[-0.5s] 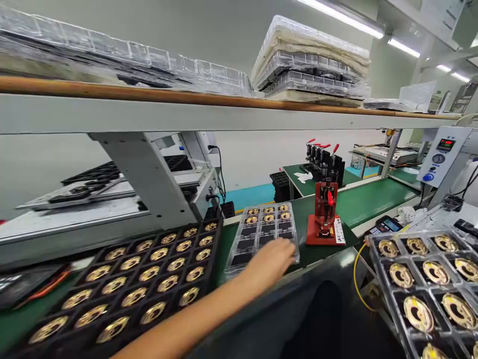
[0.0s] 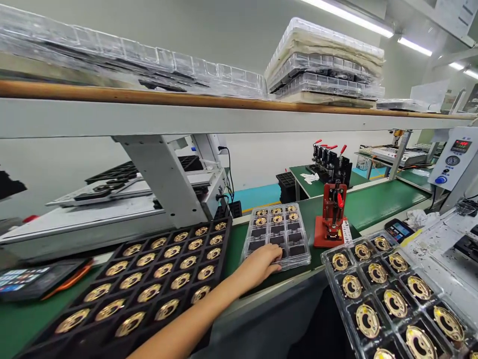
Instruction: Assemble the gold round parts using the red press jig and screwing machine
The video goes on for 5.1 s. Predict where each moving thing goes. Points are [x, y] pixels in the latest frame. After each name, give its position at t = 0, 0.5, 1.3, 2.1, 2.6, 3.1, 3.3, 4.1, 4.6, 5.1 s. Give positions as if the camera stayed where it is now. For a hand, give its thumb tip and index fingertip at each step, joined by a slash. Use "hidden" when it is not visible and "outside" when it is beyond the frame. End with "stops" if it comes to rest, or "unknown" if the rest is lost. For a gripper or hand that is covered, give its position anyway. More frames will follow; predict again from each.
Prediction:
partly filled clear tray with black pads: [275, 236] [274, 209] [279, 235] [282, 227] [291, 222] stops
gold round watch case: [294, 216] [294, 217] [296, 218] [293, 214] [293, 213] [361, 244] [430, 277] outside outside outside
left hand: [282, 266]/[275, 266] [276, 214]/[272, 215] [280, 278]/[280, 277] [283, 256]/[280, 262] [295, 213]/[292, 210] [355, 239]/[357, 247] [426, 275]/[429, 283] outside outside outside

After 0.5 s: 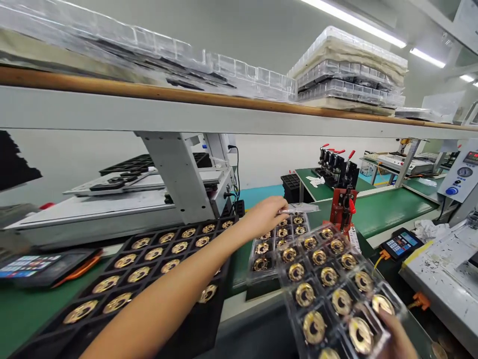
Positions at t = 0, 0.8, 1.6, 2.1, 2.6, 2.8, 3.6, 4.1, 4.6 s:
partly filled clear tray with black pads: [288, 210] [292, 237] [296, 230] [305, 225] stops
gold round watch case: [304, 220] [305, 221] [303, 216] [300, 215] [375, 251] [451, 290] outside outside outside
left hand: [288, 216]/[283, 217] [289, 281]/[288, 280] [292, 259]/[288, 265] [303, 215]/[300, 212] [367, 246]/[370, 254] [447, 287]/[448, 296] outside outside outside

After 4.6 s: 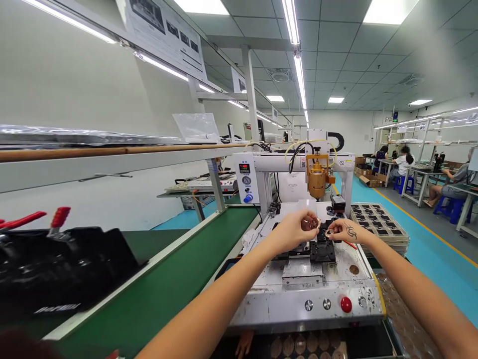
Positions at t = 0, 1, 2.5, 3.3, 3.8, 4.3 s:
gold round watch case: [329, 234] [319, 227] stops
gold round watch case: [308, 223] [274, 327] outside outside outside outside
left hand: [318, 231]/[318, 225] [276, 339]/[278, 315] outside outside outside outside
right hand: [326, 235]/[330, 233] [366, 292]/[371, 292] outside outside outside outside

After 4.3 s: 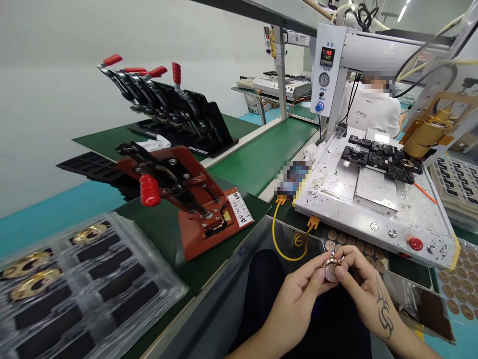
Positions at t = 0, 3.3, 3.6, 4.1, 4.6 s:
gold round watch case: [332, 269] [209, 229] [206, 233] stops
gold round watch case: [215, 226] [123, 251] [39, 289] [40, 302] [154, 290]
round gold case back disc: [332, 271] [209, 229] [206, 233] stops
red-handled press jig lever: [149, 190] [149, 190] [149, 190] outside [126, 200]
left hand: [328, 270]/[336, 253] [99, 272]/[104, 257] outside/[10, 295] outside [80, 353]/[108, 302]
right hand: [338, 267]/[341, 278] [195, 233]/[202, 226] [193, 199]/[218, 207] [38, 169]/[28, 180] [159, 259]/[147, 251]

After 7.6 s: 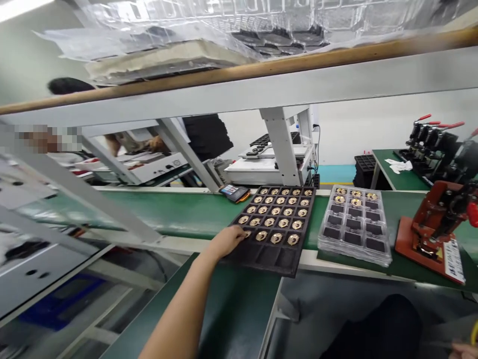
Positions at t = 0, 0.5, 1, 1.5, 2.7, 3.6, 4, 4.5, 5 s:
gold round watch case: [356, 202] [356, 202] [457, 261] hidden hidden hidden hidden hidden hidden
left hand: [246, 238]/[244, 241] [355, 197]/[353, 194] [440, 246]/[445, 254] unknown

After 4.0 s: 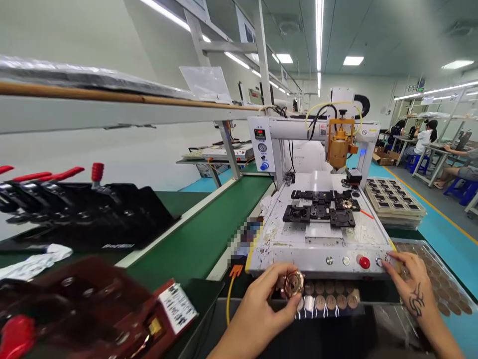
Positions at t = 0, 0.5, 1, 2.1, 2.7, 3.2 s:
gold round watch case: [294, 284] [338, 317] [338, 310] [323, 307] [308, 319] [307, 322]
round gold case back disc: hidden hidden hidden [351, 308] [338, 319] [320, 326]
left hand: [292, 294]/[297, 274] [339, 338]/[343, 315] [340, 332]/[346, 313] [335, 327]/[326, 301] [306, 319]/[317, 303] [306, 325]/[317, 303]
right hand: [387, 264]/[390, 256] [356, 293]/[350, 292] [352, 303]/[345, 291] [350, 306]/[350, 305] [340, 311]/[344, 324] [324, 317]/[332, 332]

